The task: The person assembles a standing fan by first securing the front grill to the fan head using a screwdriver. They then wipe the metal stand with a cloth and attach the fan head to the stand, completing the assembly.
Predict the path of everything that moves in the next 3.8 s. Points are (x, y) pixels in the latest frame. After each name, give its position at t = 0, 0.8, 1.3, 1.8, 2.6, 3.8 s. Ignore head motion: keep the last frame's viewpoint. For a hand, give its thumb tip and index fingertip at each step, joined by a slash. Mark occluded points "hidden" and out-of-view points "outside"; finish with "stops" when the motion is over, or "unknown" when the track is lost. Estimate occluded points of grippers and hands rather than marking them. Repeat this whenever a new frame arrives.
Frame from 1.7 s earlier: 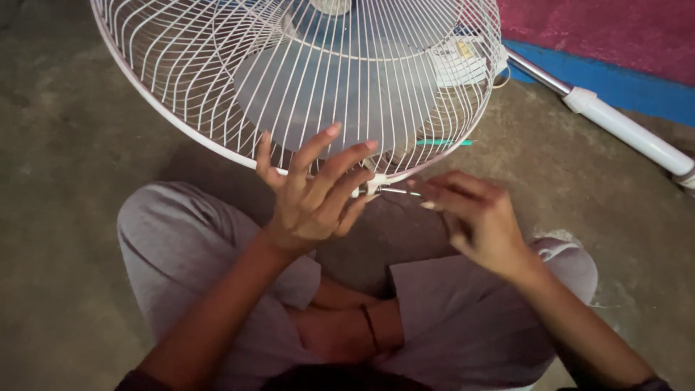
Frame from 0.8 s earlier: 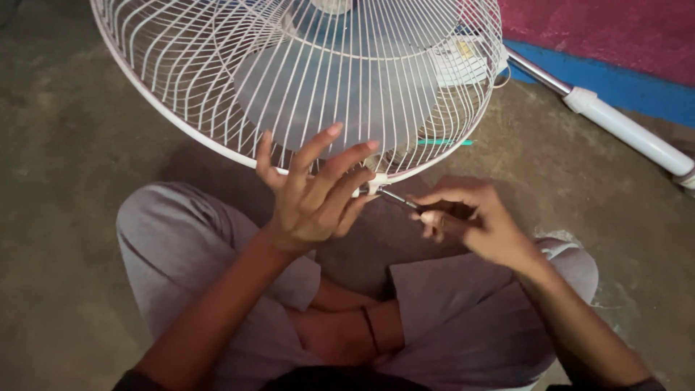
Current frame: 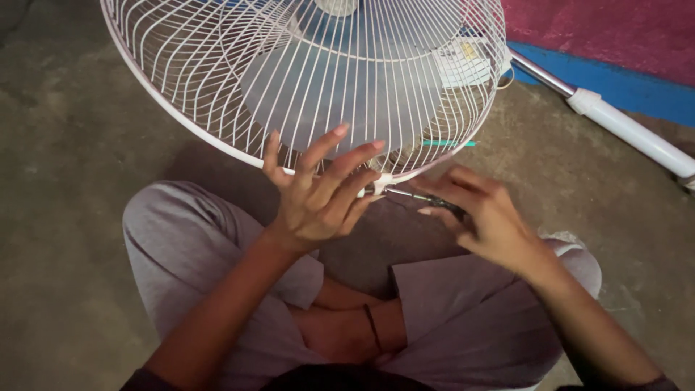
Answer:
small black-handled screwdriver: (430, 200) (444, 194) (440, 188) (436, 192) (435, 182) (429, 188)
left hand: (380, 185)/(371, 172) (381, 186)/(372, 174) (360, 199)/(361, 181) (356, 184)/(366, 184) (366, 188)/(372, 181) (351, 199)/(404, 183)
right hand: (433, 216)/(418, 185) (419, 209)/(424, 182) (410, 185)/(423, 168) (408, 185)/(421, 173) (396, 188)/(427, 180) (415, 205)/(421, 181)

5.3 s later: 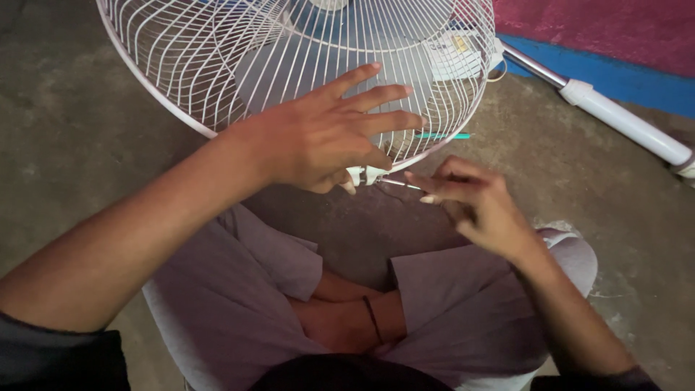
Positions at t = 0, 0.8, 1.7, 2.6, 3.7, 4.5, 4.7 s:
left hand: (333, 183)/(386, 171) (331, 186)/(383, 172) (332, 195)/(381, 173) (336, 193)/(386, 174) (337, 185)/(383, 175) (343, 185)/(388, 176) (352, 186)/(395, 175)
right hand: (453, 206)/(412, 180) (427, 212)/(418, 191) (440, 197)/(412, 178) (424, 205)/(414, 185) (438, 207)/(413, 185) (422, 196)/(424, 195) (428, 214)/(423, 191)

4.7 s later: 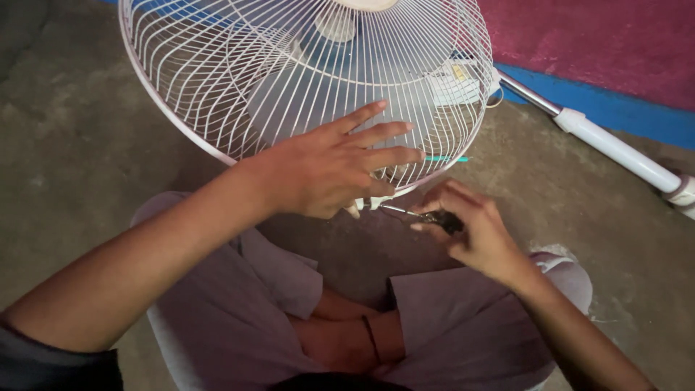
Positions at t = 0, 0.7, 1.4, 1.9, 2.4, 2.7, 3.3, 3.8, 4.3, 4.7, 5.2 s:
small black-handled screwdriver: (426, 217) (421, 207) (428, 208) (420, 205) (420, 205) (416, 210) (417, 215) (416, 214) (422, 224) (421, 203) (407, 211)
left hand: (350, 204)/(392, 194) (347, 203)/(392, 197) (350, 198)/(386, 190) (356, 192)/(389, 190) (351, 191)/(382, 192) (354, 191)/(388, 188) (348, 191)/(391, 189) (339, 194)/(391, 190) (361, 200)/(400, 192) (351, 189)/(395, 195) (353, 196)/(387, 193)
right hand: (423, 231)/(419, 209) (447, 218)/(425, 205) (438, 221)/(417, 196) (429, 216)/(416, 201) (454, 223)/(416, 197) (436, 218)/(408, 200) (417, 224)/(401, 204) (421, 227)/(402, 198) (411, 239)/(397, 208) (437, 216)/(414, 196) (429, 219)/(409, 208)

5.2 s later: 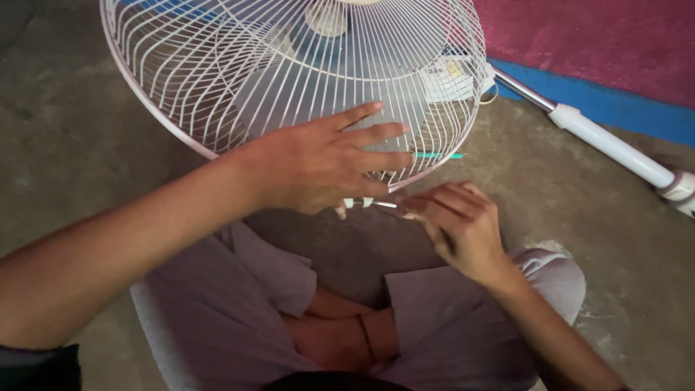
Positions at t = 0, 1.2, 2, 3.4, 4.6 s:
small black-handled screwdriver: (404, 209) (411, 226) (412, 205) (411, 198) (407, 203)
left hand: (350, 193)/(384, 191) (336, 205)/(381, 184) (334, 203)/(379, 179) (334, 204)/(376, 181) (342, 188)/(376, 176)
right hand: (426, 217)/(406, 205) (412, 239)/(399, 219) (423, 216)/(413, 192) (421, 211)/(416, 191) (416, 212)/(400, 193)

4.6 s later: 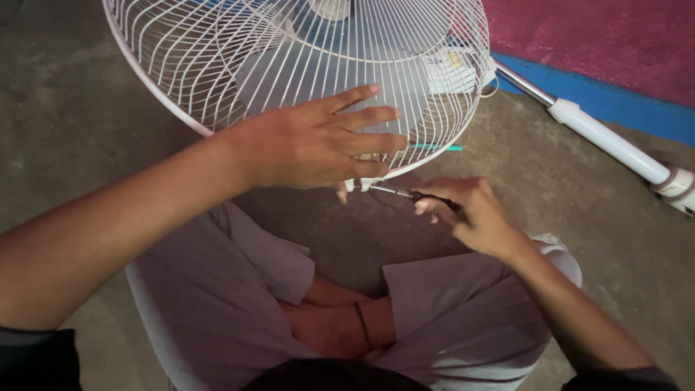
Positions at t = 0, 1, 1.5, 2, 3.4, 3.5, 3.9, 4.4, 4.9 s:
left hand: (351, 177)/(386, 166) (335, 201)/(393, 170) stops
right hand: (424, 205)/(409, 185) (426, 188)/(417, 170) (433, 205)/(413, 181) (431, 214)/(410, 184) (430, 206)/(413, 175) (431, 204)/(414, 179) (417, 204)/(411, 184) (429, 200)/(407, 173) (432, 190)/(405, 173)

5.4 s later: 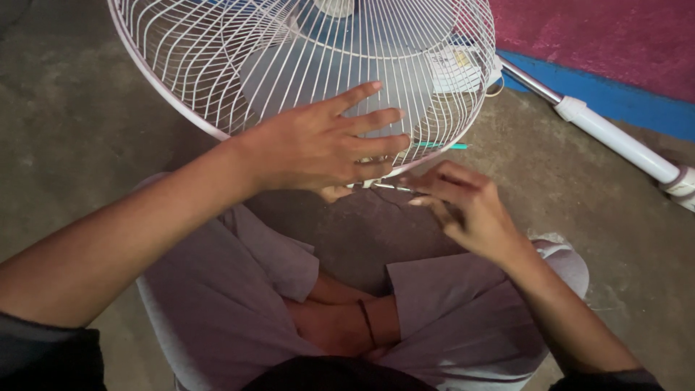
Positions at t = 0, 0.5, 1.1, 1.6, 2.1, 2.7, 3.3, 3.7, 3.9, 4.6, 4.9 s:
small black-handled screwdriver: (416, 192) (415, 194) (415, 197) (414, 194) (414, 192) (420, 202) (430, 213) (516, 143) (521, 102) (500, 107) (502, 108)
fan head with white wire grill: (317, 59) (317, 58) (318, 60) (319, 57) (321, 62) (313, 61) (322, 36) (322, 36) (334, 46) (338, 62) (328, 61)
left hand: (336, 199)/(387, 163) (332, 199)/(389, 164) (331, 194)/(394, 166) (335, 197)/(395, 163) (346, 202)/(387, 157) (338, 202)/(372, 154) (325, 194)/(338, 114) outside outside (165, 3)/outside outside
right hand: (426, 204)/(406, 181) (412, 207)/(405, 183) (414, 212)/(399, 181) (413, 209)/(400, 179) (416, 192)/(410, 178) (420, 190)/(408, 174) (425, 198)/(410, 178) (496, 125)/(499, 119) (519, 82)/(520, 78) (489, 91)/(484, 93) (487, 90)/(483, 92)

